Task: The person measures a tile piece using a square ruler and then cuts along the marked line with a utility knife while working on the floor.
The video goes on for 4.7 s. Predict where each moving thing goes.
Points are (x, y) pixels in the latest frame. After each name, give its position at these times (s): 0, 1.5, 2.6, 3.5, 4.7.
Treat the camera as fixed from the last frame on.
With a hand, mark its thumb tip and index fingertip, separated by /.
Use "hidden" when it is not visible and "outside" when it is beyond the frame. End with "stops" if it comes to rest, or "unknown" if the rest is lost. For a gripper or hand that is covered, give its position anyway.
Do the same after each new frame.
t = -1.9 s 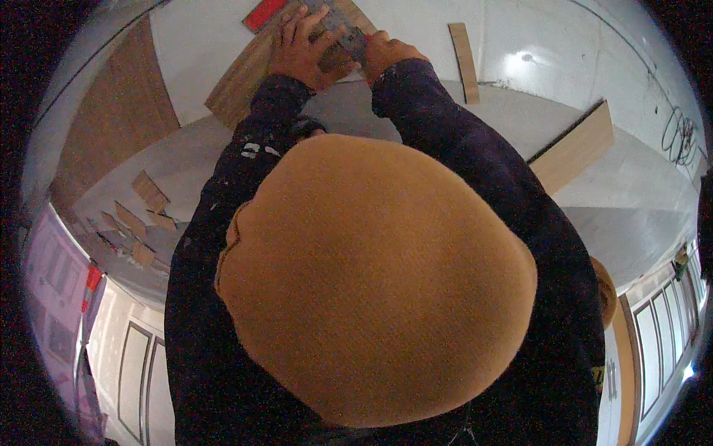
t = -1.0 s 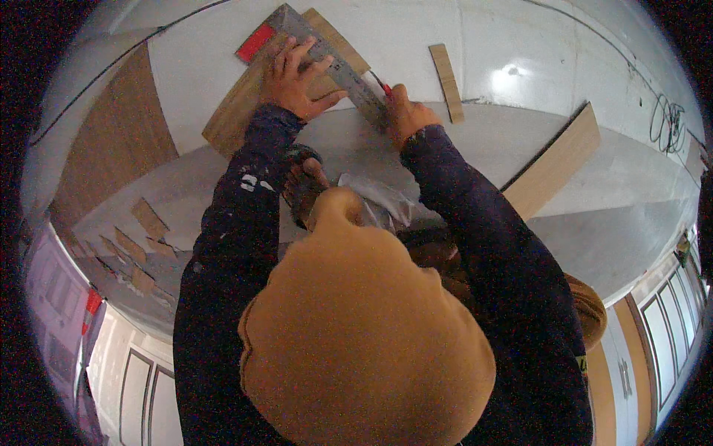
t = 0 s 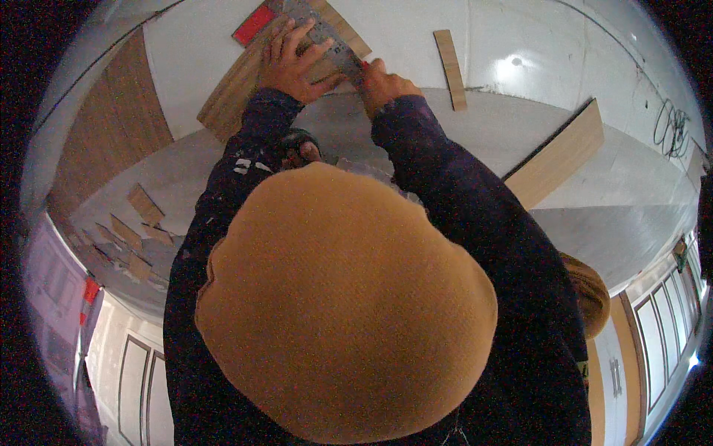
red utility knife: (363, 66) (386, 95) (350, 54) (370, 74) (419, 91)
right hand: (367, 82)/(376, 78) (386, 99)/(394, 97) (358, 71)/(368, 66) (372, 86)/(380, 83) (418, 108)/(425, 101)

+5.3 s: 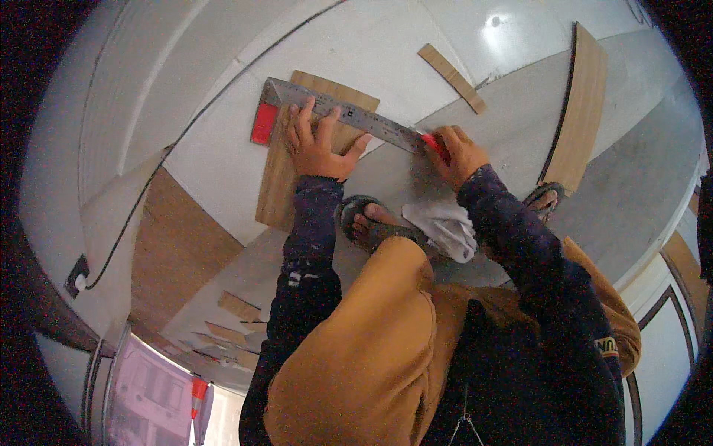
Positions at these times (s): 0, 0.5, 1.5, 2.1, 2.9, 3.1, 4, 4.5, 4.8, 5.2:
metal square ruler with red handle: (329, 107) (325, 103) (312, 142) (313, 121) (328, 106) (337, 107) (379, 87) (333, 101) (348, 99) (354, 111)
red utility knife: (432, 144) (421, 141) (350, 54) (352, 54) (355, 54) (367, 56) (401, 120) (345, 146) (408, 93) (421, 107)
notched wood-grain tile piece: (306, 145) (306, 145) (306, 145) (306, 145) (306, 145) (310, 152) (326, 147) (332, 141) stops
left hand: (364, 135)/(337, 110) (280, 119)/(258, 105) (323, 193)/(276, 190) (329, 173)/(291, 158) (325, 146)/(297, 117) (325, 148)/(298, 125) (314, 133)/(292, 116) (316, 179)/(304, 143) (319, 170)/(314, 134) (316, 175)/(316, 144)
right hand: (433, 151)/(438, 136) (418, 153)/(427, 132) (349, 65)/(339, 46) (367, 21)/(367, 5) (353, 57)/(353, 42) (381, 64)/(376, 44) (385, 143)/(396, 132) (344, 154)/(351, 142) (409, 113)/(416, 87) (416, 124)/(427, 104)

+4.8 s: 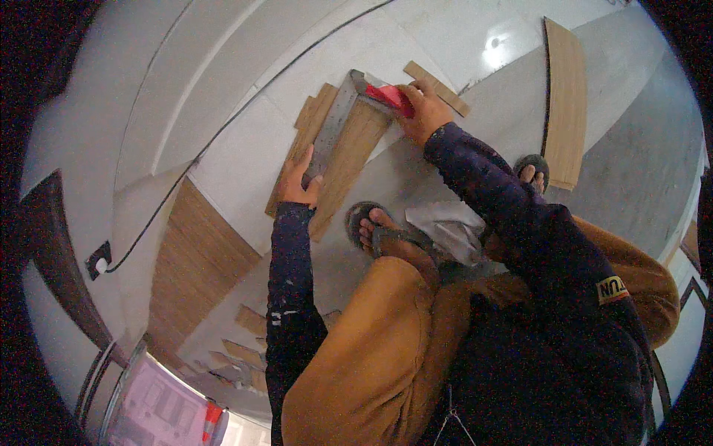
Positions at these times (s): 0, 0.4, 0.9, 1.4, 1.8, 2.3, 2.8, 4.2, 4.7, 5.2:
metal square ruler with red handle: (340, 111) (346, 122) (345, 123) (345, 127) (343, 127) (344, 128) (343, 127) (351, 118) (346, 107) (348, 103)
red utility knife: (392, 98) (406, 110) (412, 113) (416, 114) (415, 113) (418, 115) (417, 115) (413, 108) (395, 83) (395, 79)
left hand: (316, 180)/(309, 146) (314, 186)/(312, 155) (320, 195)/(297, 183) (317, 194)/(300, 187) (317, 192)/(299, 188) (319, 194)/(300, 192) (319, 190)/(297, 185) (359, 185)/(320, 146) (371, 166)/(323, 136) (367, 163)/(324, 132)
right hand: (395, 117)/(400, 92) (404, 127)/(412, 106) (406, 129)/(414, 108) (415, 129)/(420, 106) (413, 129)/(420, 105) (413, 130)/(422, 106) (412, 130)/(419, 104) (410, 124)/(414, 96) (405, 103)/(396, 73) (406, 98)/(397, 66)

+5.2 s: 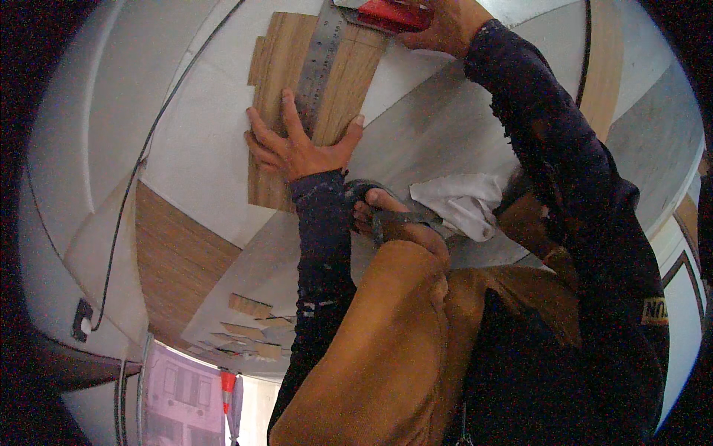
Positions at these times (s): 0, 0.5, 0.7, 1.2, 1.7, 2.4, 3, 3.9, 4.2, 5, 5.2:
metal square ruler with red handle: (323, 47) (321, 60) (325, 60) (315, 58) (340, 46) (343, 58) (330, 64) (337, 67) (336, 65) (334, 73) (337, 73)
red utility knife: (390, 11) (387, 13) (386, 14) (329, 32) (384, 7) (402, 13) (387, 11) (394, 13) stops
left hand: (355, 121)/(292, 89) (320, 91)/(312, 43) (317, 79)/(319, 21) (270, 105)/(294, 48) (306, 82)/(327, 20) (307, 89)/(343, 24) (302, 94)/(328, 25) (309, 93)/(341, 21) (305, 90)/(334, 17) (303, 95)/(336, 27) (307, 99)/(342, 41)
right hand: (407, 36)/outside (410, 37)/outside (405, 40)/outside (353, 40)/(349, 21) (393, 33)/(388, 1) (408, 46)/(398, 0) (402, 47)/outside (401, 41)/outside (400, 44)/outside (399, 50)/(394, 0) (393, 42)/(393, 3)

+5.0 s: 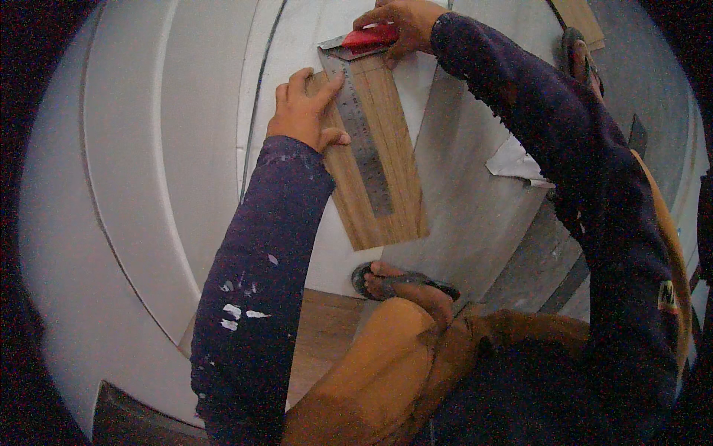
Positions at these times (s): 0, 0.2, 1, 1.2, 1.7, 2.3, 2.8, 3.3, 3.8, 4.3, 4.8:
red utility knife: (368, 38) (371, 38) (374, 98) (372, 104) (387, 105) (386, 33) (371, 90) (366, 104) (360, 105) (363, 101) (369, 103)
left hand: (339, 140)/(332, 71) (344, 142)/(345, 80) (348, 145)/(350, 89) (347, 146)/(349, 93) (343, 142)/(347, 89) (335, 147)/(338, 90) (340, 144)/(341, 90) (337, 142)/(345, 95) (334, 126)/(346, 100) (337, 122)/(349, 97) (342, 125)/(354, 98)
right hand: (393, 62)/(361, 26) (385, 59)/(363, 29) (372, 111)/(381, 113) (371, 114)/(381, 117) (380, 117)/(393, 107) (377, 73)/(378, 26) (371, 100)/(382, 111) (362, 112)/(371, 120) (352, 110)/(364, 127) (351, 109)/(367, 123) (359, 110)/(375, 126)

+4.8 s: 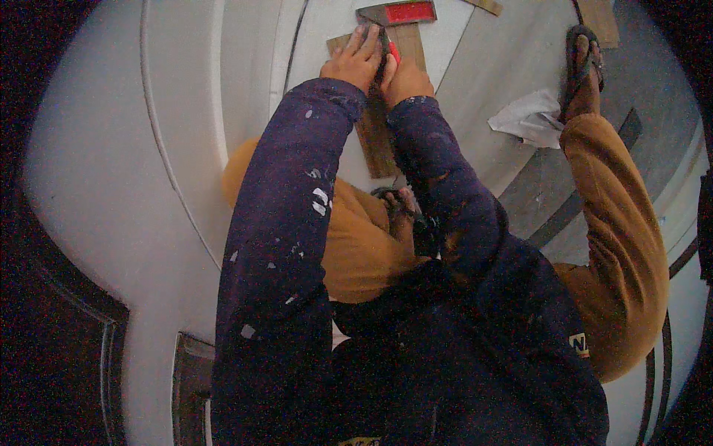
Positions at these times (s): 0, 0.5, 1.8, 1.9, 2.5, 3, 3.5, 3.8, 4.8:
red utility knife: (393, 51) (404, 77) (396, 46) (393, 47) (391, 49) (397, 55) (390, 49) stops
left hand: (364, 66)/(378, 43) (375, 87)/(384, 47) (366, 68)/(383, 40) (367, 65)/(380, 42) stops
right hand: (384, 57)/(395, 70) (402, 83)/(405, 80) (390, 44)/(394, 58) (385, 45)/(389, 60) (382, 46)/(385, 65) (392, 54)/(395, 64) (382, 49)/(384, 62) (390, 51)/(390, 64) (390, 43)/(390, 57)

